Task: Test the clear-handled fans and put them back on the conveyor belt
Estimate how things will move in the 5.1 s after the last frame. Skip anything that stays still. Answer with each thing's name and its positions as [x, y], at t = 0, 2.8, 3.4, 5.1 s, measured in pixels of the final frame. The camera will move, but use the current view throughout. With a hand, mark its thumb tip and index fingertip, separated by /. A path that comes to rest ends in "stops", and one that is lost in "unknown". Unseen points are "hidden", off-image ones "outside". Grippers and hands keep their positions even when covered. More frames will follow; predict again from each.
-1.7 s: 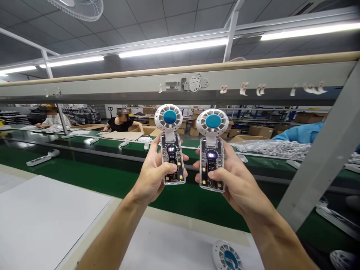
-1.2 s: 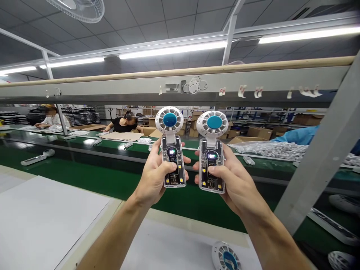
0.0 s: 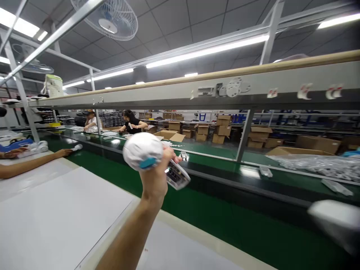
white fan with clear handle: [157, 161] [129, 170] stops
white fan with clear handle: hidden hidden [233, 159] [278, 171]
left hand: [173, 147]/[168, 153] [216, 180]/[195, 136] [193, 168]/[180, 133] [205, 161]/[202, 160]

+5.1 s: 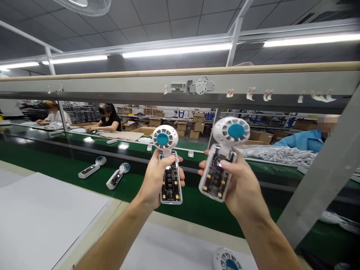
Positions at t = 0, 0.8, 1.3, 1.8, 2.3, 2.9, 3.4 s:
white fan with clear handle: hidden [151, 160] [157, 182] [143, 182] [124, 182] stops
white fan with clear handle: [223, 159] [225, 177] [215, 170] [182, 170] [172, 184] [166, 191] [166, 191]
white fan with clear handle: hidden hidden [263, 212] [263, 212] [263, 212] [254, 205] [227, 183]
left hand: [176, 155]/[174, 154] [161, 153]/[152, 148] [160, 177]/[156, 175] [154, 170]/[152, 165] [161, 171]/[160, 167] [162, 169]/[162, 175] [201, 188]/[193, 165]
right hand: [215, 159]/[214, 147] [215, 159]/[212, 162] [194, 173]/[193, 163] [190, 173]/[189, 161] unknown

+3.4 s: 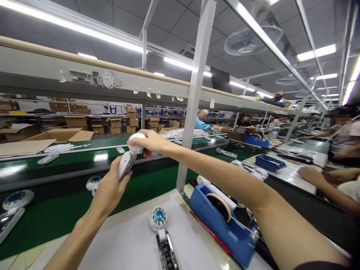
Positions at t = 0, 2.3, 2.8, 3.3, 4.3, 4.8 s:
white fan with clear handle: [130, 156] hidden hidden [49, 184] [89, 157] [93, 157]
white fan with clear handle: [226, 153] [206, 154] [255, 130] hidden [120, 139] [127, 140]
right hand: [127, 142]/[132, 142] [212, 159]/[214, 158] [233, 139]/[232, 135] [230, 87]/[226, 32] [132, 157]/[137, 129] [136, 154]/[137, 129]

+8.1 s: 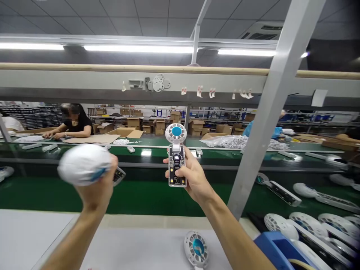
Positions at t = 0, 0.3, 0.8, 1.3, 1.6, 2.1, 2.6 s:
white fan with clear handle: [93, 168] [112, 166] [123, 181] [42, 208] stops
white fan with clear handle: [177, 155] [180, 154] [182, 153] [178, 150] [162, 131] [189, 165] [220, 178]
left hand: [119, 156]/[111, 159] [128, 156]/[122, 159] [133, 178]/[129, 175] [123, 176]/[121, 169] [124, 172]/[124, 166] [128, 171]/[128, 165] [130, 173]/[129, 167]
right hand: [175, 172]/[175, 144] [178, 172]/[178, 141] [179, 173]/[181, 139] [173, 175]/[174, 135] [158, 161]/[158, 117] [190, 211]/[184, 138] [230, 233]/[207, 149]

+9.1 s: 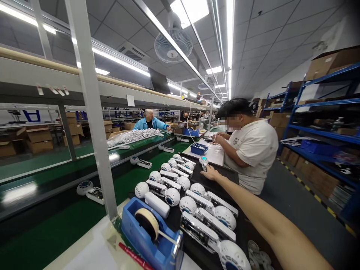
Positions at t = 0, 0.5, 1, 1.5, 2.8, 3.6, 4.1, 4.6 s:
white fan with clear handle: [204, 164] [176, 187] hidden hidden hidden hidden hidden hidden
white fan with clear handle: [92, 192] [92, 192] outside outside outside outside hidden hidden
right hand: [202, 168]/[205, 164] outside unknown

